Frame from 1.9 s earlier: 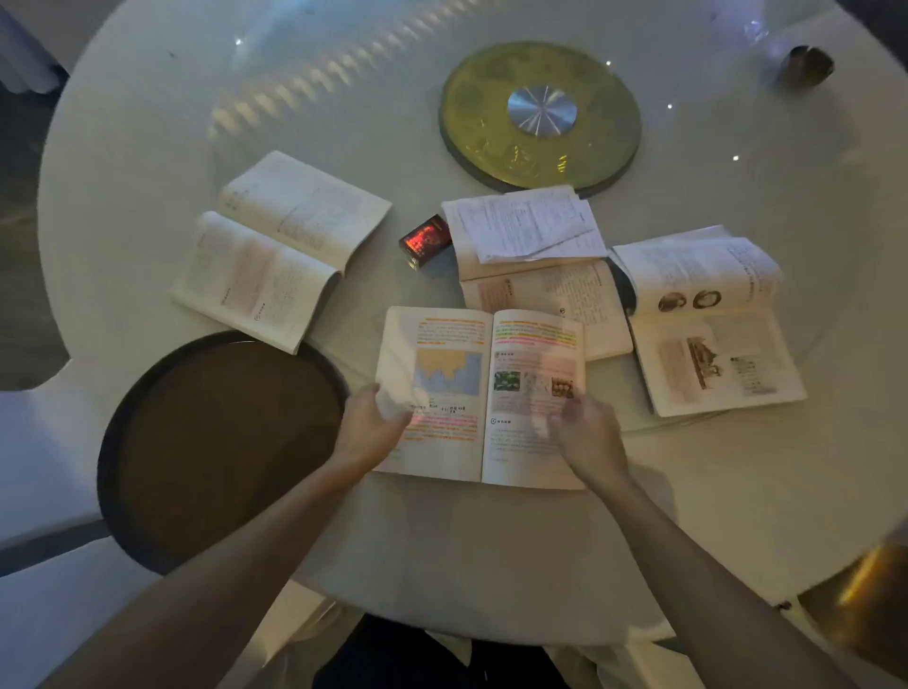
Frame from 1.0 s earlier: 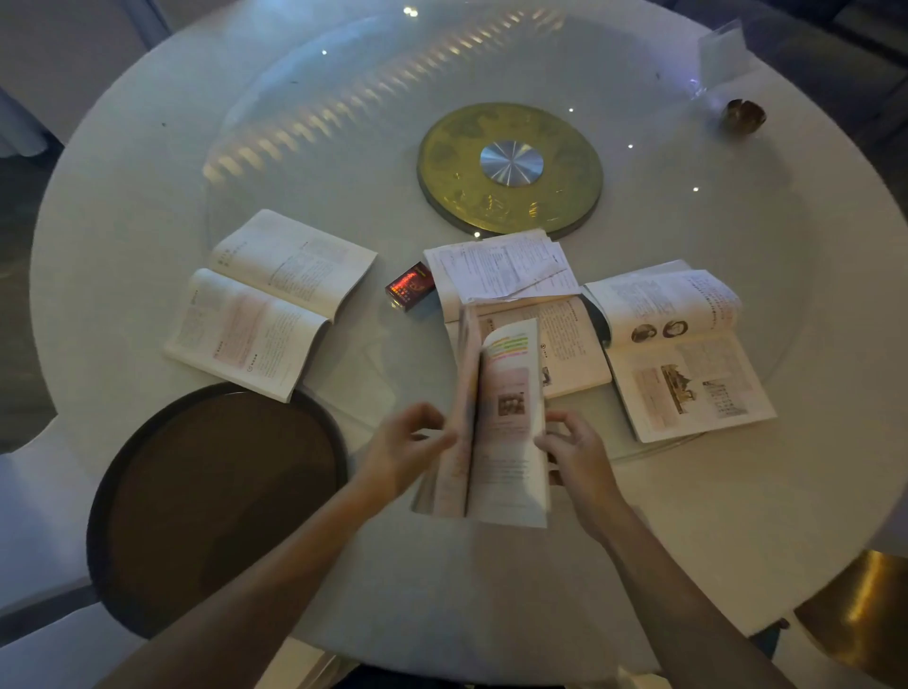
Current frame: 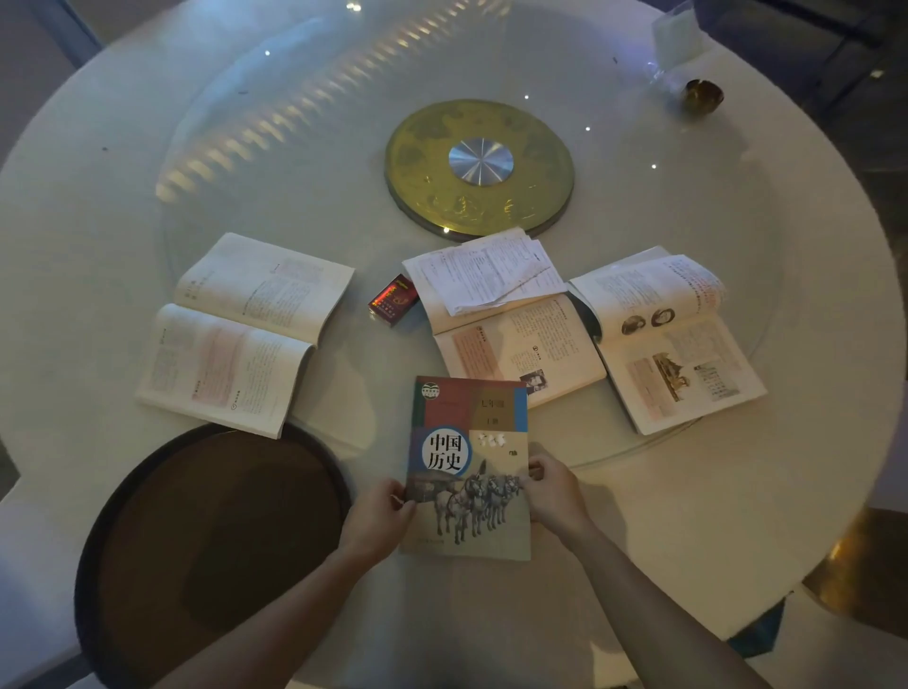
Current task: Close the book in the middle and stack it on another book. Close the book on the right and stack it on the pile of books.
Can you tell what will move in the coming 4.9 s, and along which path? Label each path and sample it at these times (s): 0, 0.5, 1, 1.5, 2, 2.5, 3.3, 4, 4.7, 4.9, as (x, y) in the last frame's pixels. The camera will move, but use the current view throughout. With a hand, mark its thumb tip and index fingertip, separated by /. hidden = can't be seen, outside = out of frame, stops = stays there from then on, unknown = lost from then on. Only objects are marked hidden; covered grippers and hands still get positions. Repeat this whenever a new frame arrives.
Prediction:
Chinese history textbook with golden relief cover: (667, 340) (667, 340) (663, 342) (664, 340) (684, 348) (720, 369) (624, 367) (474, 485) (463, 483) (452, 467)
left hand: (412, 501)/(407, 506) (471, 386)/(466, 388) (612, 311)/(595, 297) (613, 309)/(599, 308) (633, 325)/(630, 310) (653, 386)/(669, 380) (570, 364)/(554, 362) (427, 493)/(418, 480) (405, 484)/(406, 491) (394, 468)/(394, 477)
right hand: (521, 471)/(516, 479) (582, 394)/(580, 398) (689, 403)/(694, 421) (694, 414)/(699, 405) (748, 410)/(751, 403) (761, 370)/(751, 364) (688, 380)/(680, 350) (512, 491)/(509, 473) (515, 478)/(520, 493) (503, 455)/(499, 460)

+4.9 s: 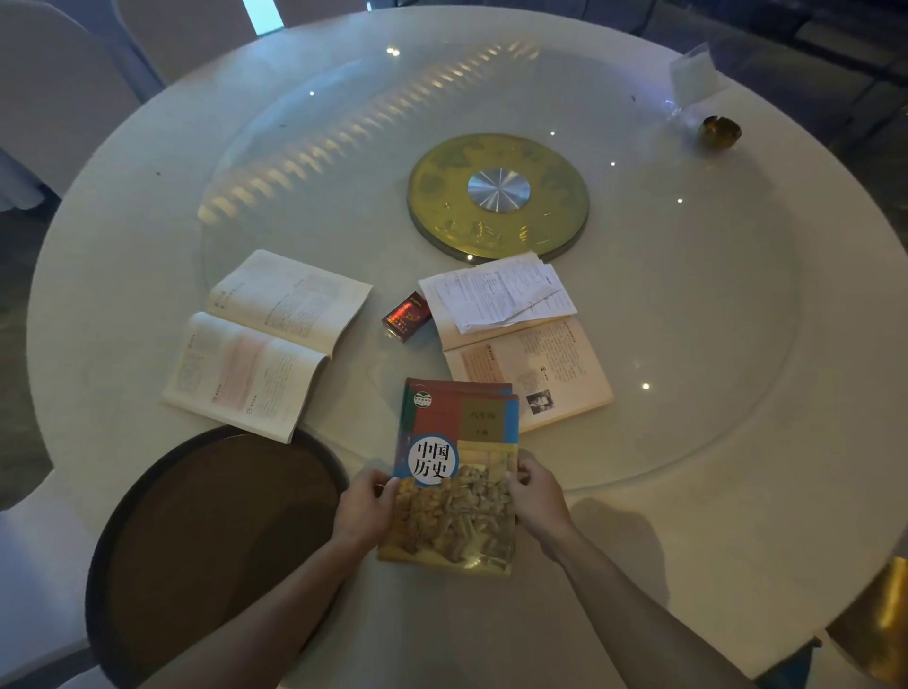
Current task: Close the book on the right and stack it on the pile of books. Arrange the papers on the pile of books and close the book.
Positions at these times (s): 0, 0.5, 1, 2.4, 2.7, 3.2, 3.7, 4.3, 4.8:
Chinese history textbook with golden relief cover: (454, 482) (442, 447) (437, 460) stops
colorful world history textbook with warship cover: (515, 342) (515, 342) (518, 344) (601, 325) (604, 347) (596, 356) (606, 345) stops
loose white papers: (502, 294) (502, 294) (502, 294) (616, 306) (597, 374) (592, 405) (600, 392) (581, 384) (594, 384)
left hand: (395, 478)/(396, 487) (395, 434)/(386, 439) (459, 319)/(450, 332) (550, 304)/(542, 294) (541, 328)/(539, 324) (530, 347)/(535, 361) (552, 325)/(552, 334) stops
right hand: (505, 472)/(500, 477) (499, 429)/(505, 440) (572, 323)/(586, 326) (671, 327)/(674, 318) (666, 349)/(671, 337) (684, 390)/(677, 396) (613, 427)/(607, 428) (592, 420)/(584, 407) (694, 388)/(679, 400)

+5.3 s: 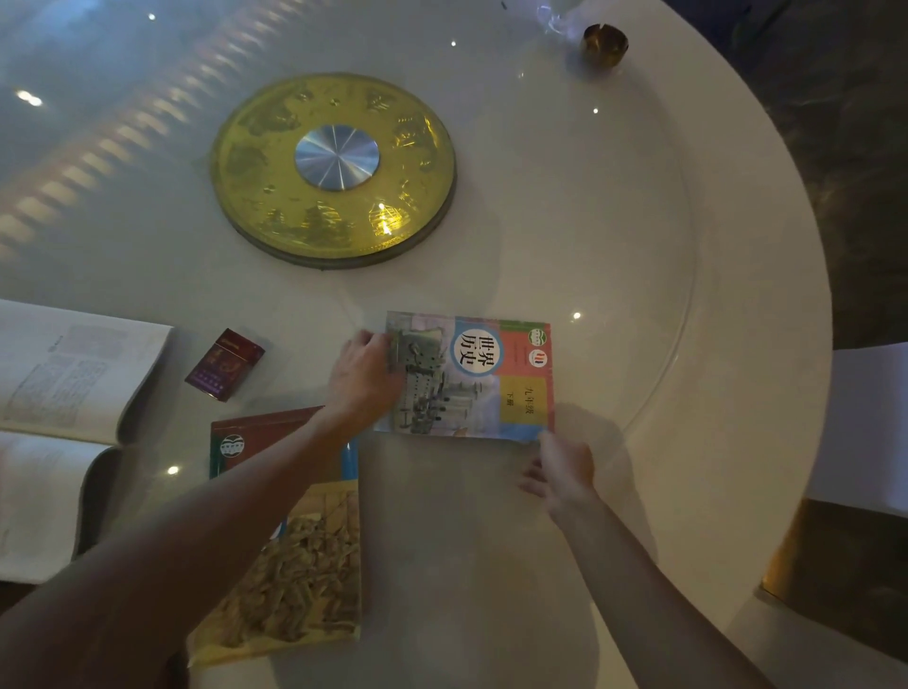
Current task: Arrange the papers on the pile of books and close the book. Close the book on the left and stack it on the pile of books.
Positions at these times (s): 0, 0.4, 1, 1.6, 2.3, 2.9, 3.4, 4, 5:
Chinese history textbook with golden relief cover: (291, 540) (291, 540) (291, 540) (291, 540) (291, 540) (292, 411) hidden hidden hidden
colorful world history textbook with warship cover: (470, 376) (482, 374) (477, 401) (386, 435) (294, 547) (290, 533) (288, 523) (365, 443) (367, 452)
pale pink world history textbook: (68, 438) (68, 438) (68, 438) (68, 438) (68, 438) (68, 438) (68, 438) (68, 438) (87, 426)
left hand: (406, 363)/(395, 335) (439, 338)/(438, 325) (446, 378)/(443, 374) (324, 429)/(328, 406) (220, 583)/(217, 541) (223, 546)/(228, 537) (220, 541)/(229, 517) (295, 472)/(310, 456) outside
right hand: (533, 443)/(527, 445) (536, 418)/(524, 417) (520, 386)/(524, 373) (438, 438)/(427, 438) (349, 541)/(346, 542) (356, 511)/(355, 531) (355, 511)/(347, 532) (418, 437)/(412, 448) (83, 405)/(94, 362)

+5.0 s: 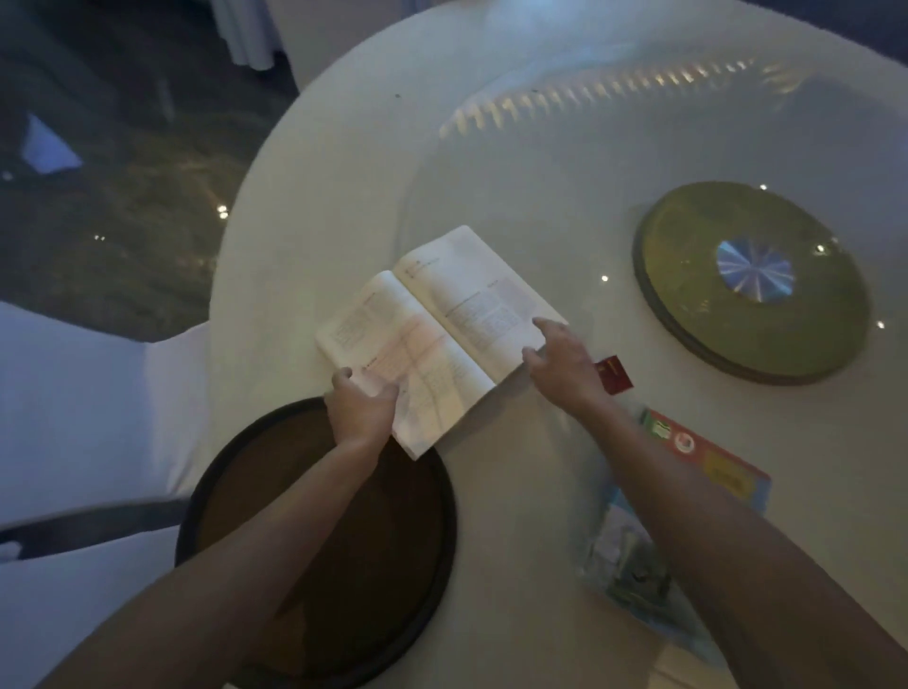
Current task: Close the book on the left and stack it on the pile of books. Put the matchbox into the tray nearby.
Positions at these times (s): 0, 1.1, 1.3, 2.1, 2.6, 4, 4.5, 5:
pale pink world history textbook: (440, 335) (428, 345) (424, 346) (547, 499) (554, 505) (689, 540) (683, 534) (683, 534)
left hand: (397, 383)/(356, 372) (366, 383)/(361, 375) (351, 365)/(351, 349) (583, 497)/(578, 480) (503, 511)/(488, 489) (624, 517)/(620, 523) (608, 444)/(591, 412) (583, 389)/(585, 381)
right hand: (528, 347)/(540, 319) (520, 315)/(533, 331) (515, 345)/(514, 349) (606, 524)/(587, 507) (610, 557)/(609, 527) (741, 594)/(735, 609) (742, 499)/(743, 484) (618, 418)/(610, 405)

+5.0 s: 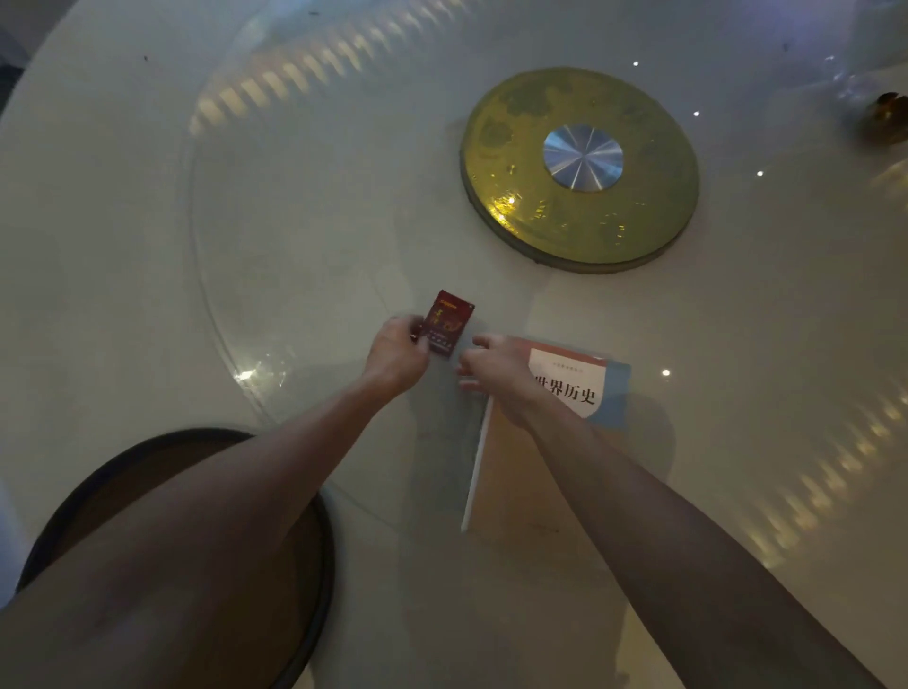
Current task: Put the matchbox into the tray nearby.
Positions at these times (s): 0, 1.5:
small red matchbox: (445, 322) (205, 562)
left hand: (424, 342)/(429, 331) (188, 567)/(189, 529)
right hand: (462, 360)/(459, 347) (200, 582)/(220, 564)

